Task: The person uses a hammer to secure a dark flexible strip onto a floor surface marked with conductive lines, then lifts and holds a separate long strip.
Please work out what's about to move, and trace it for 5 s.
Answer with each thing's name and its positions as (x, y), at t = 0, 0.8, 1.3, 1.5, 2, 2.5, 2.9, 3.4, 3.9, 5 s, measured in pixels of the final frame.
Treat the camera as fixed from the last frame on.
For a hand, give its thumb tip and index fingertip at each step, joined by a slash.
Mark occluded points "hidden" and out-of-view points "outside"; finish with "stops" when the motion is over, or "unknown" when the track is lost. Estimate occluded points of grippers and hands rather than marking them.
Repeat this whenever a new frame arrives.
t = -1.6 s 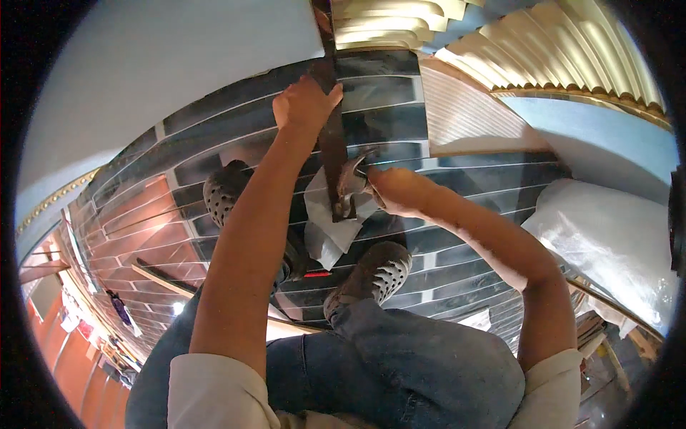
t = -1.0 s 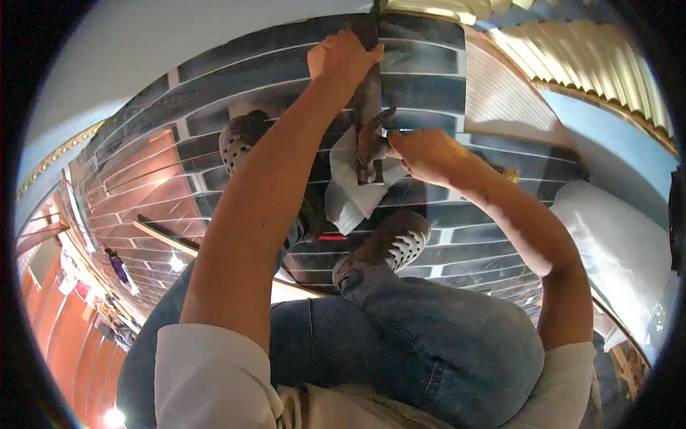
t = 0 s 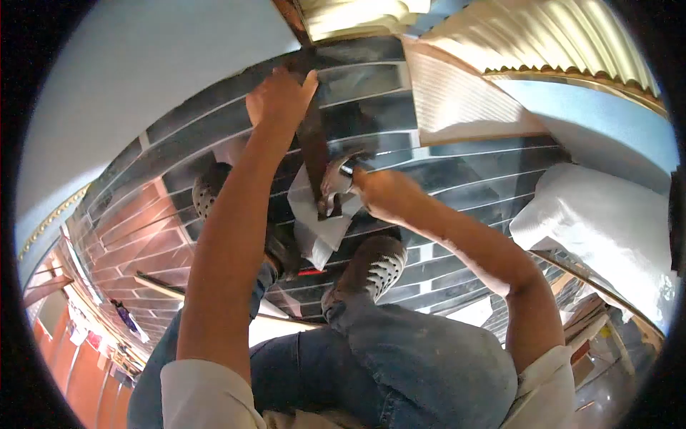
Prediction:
claw hammer with wooden handle: (347, 176) (305, 194) (275, 197) (278, 201) (303, 214) (286, 219) (284, 216) (407, 211) (424, 242) (421, 239)
dark flat metal pull bar: (312, 139) (277, 144) (251, 151) (254, 151) (249, 160) (251, 157) (266, 167) (270, 203) (293, 247) (314, 245)
dark floor plank with white stripes: (209, 127) (209, 127) (209, 127) (209, 127) (209, 127) (209, 127) (209, 127) (209, 127) (209, 127) (171, 174)
small white foam sheet: (316, 225) (302, 235) (286, 236) (287, 236) (276, 231) (250, 227) (300, 287) stops
left hand: (314, 76)/(281, 85) (273, 89)/(243, 90) (251, 96)/(224, 104) (254, 95)/(225, 102) (253, 98)/(233, 106) (257, 102)/(234, 108) (254, 98)/(233, 102) (270, 149)/(247, 148) (317, 189)/(292, 181) (245, 178)/(251, 195)
right hand: (363, 190)/(364, 179) (318, 199)/(317, 190) (287, 207)/(295, 196) (293, 213)/(301, 200) (312, 222)/(319, 213) (290, 227)/(289, 213) (308, 214)/(307, 202) (416, 207)/(428, 202) (437, 213)/(454, 215) (418, 51)/(424, 62)

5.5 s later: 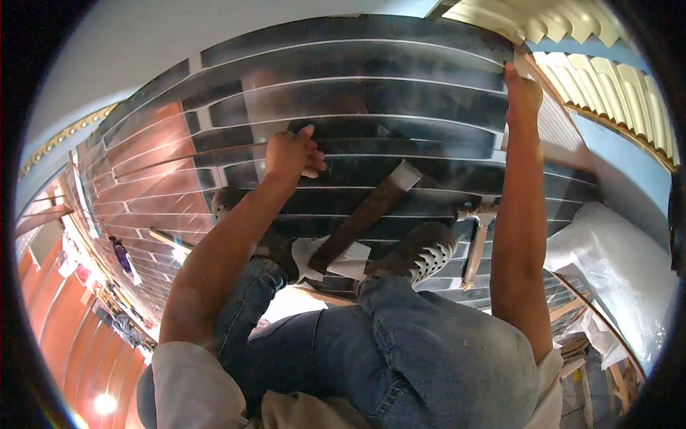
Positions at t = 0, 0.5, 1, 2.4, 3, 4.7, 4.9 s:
dark floor plank with white stripes: (268, 86) (237, 92) (227, 95) (234, 111) (232, 113) (280, 94) (287, 91)
left hand: (307, 128)/(308, 147) (308, 122)/(313, 147) (239, 138)/(261, 147) (214, 138)/(226, 141) (217, 144)/(228, 148) (205, 74)/(193, 61) (207, 75)/(195, 61)
right hand: (496, 59)/(506, 75) (502, 59)/(506, 68) (509, 60)/(511, 52) (516, 61)/(514, 62) (516, 60)/(515, 57) (471, 64)/(498, 74) (476, 64)/(496, 56)

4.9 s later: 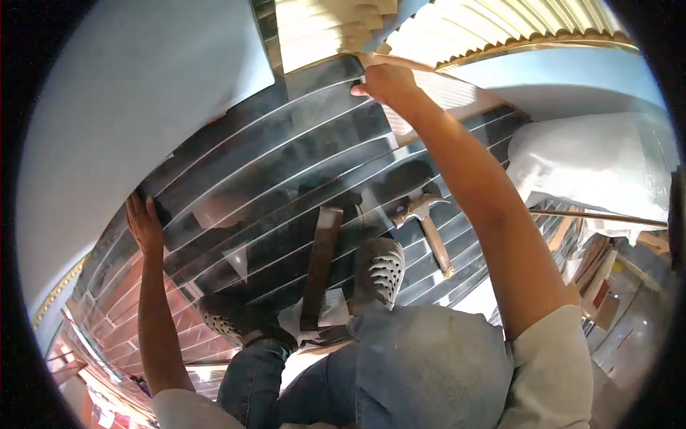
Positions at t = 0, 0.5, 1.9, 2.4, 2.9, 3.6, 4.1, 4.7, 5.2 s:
dark floor plank with white stripes: (214, 191) (209, 191) (187, 215) (193, 206) (192, 211) (184, 210) (210, 213) (273, 306) (275, 344)
left hand: (148, 202)/(133, 193) (146, 196)/(131, 188) (144, 195)/(133, 188) (147, 193)/(131, 185) (151, 230)/(140, 213) (172, 315)/(184, 311) (155, 303)/(157, 293) (154, 423)/(157, 410) unknown
right hand: (350, 85)/(365, 66) (350, 91)/(353, 53) (347, 84)/(334, 49) (367, 90)/(377, 69) (369, 143)/(389, 123) (388, 106)/(393, 126) (416, 150)/(413, 155) (581, 243)/(576, 230) unknown

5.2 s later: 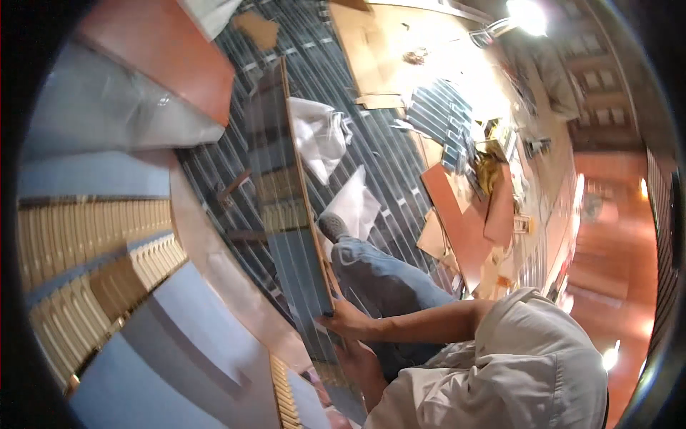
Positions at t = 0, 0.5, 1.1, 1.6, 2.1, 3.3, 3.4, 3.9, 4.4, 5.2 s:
dark floor plank with white stripes: (295, 257) (355, 223) (467, 223) (478, 198) (480, 192) (471, 184) (471, 183) (473, 185) (474, 175) (478, 163)
left hand: (340, 343)/(337, 338) (327, 361)/(326, 363) (482, 239)/(467, 255) (519, 182)/(510, 193) (533, 188)/(531, 196) (512, 182)/(507, 188) (511, 183)/(506, 188) (510, 182)/(505, 187) (501, 172)/(500, 178) (492, 172)/(487, 177)
right hand: (309, 321)/(312, 308) (461, 256)/(452, 252) (533, 210)/(526, 210) (521, 194)/(516, 193) (527, 185)/(524, 185) (505, 147)/(500, 145) (506, 146)/(501, 144) (508, 146)/(501, 145) (517, 176)/(510, 176) (505, 172)/(503, 174)

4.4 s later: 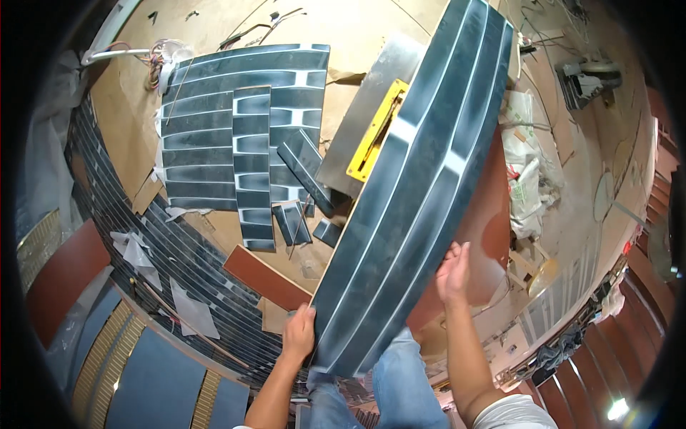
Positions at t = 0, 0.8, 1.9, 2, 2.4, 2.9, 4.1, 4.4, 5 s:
dark floor plank with white stripes: (413, 177) (406, 176) (405, 179) (409, 181) (407, 174) (406, 175) (395, 188) (391, 194) (382, 201)
left hand: (311, 307)/(310, 316) (324, 274)/(322, 278) (318, 279)/(317, 285) (321, 284)/(318, 288) (323, 271)/(320, 276) (319, 271)/(318, 277) (309, 291)/(307, 296) (306, 296)/(307, 299) (301, 306)/(300, 313)
right hand: (469, 241)/(451, 233) (422, 231)/(420, 232) (414, 239)/(413, 238) (417, 241)/(416, 243) (417, 231)/(416, 234) (414, 232)/(414, 235) (398, 255)/(401, 255) (394, 262)/(397, 262) (385, 275)/(389, 278)

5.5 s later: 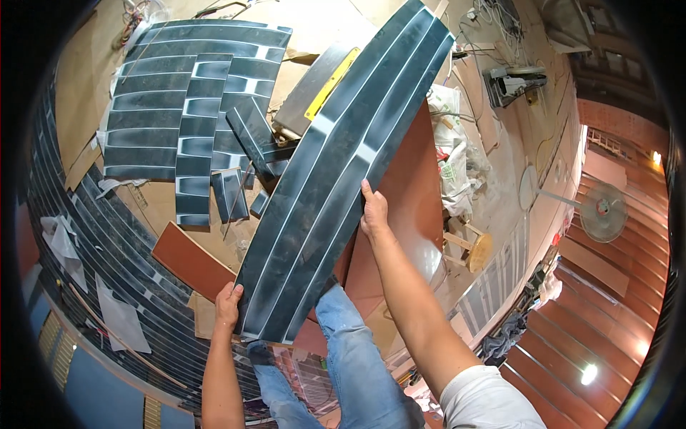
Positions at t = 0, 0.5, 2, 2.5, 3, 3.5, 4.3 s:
dark floor plank with white stripes: (327, 166) (322, 168) (312, 178) (311, 181) (310, 185) (302, 191) (302, 198)
left hand: (238, 286)/(237, 296) (232, 292)/(232, 302) (228, 286)/(227, 296) (229, 283)/(228, 296) (227, 287)/(225, 300) (223, 294)/(222, 306) (222, 303)/(222, 314)
right hand: (361, 183)/(354, 189) (353, 187)/(347, 195) (341, 208)/(335, 220) (336, 210)/(333, 221) (334, 215)/(331, 224) (329, 222)/(329, 239) (342, 208)/(337, 213)

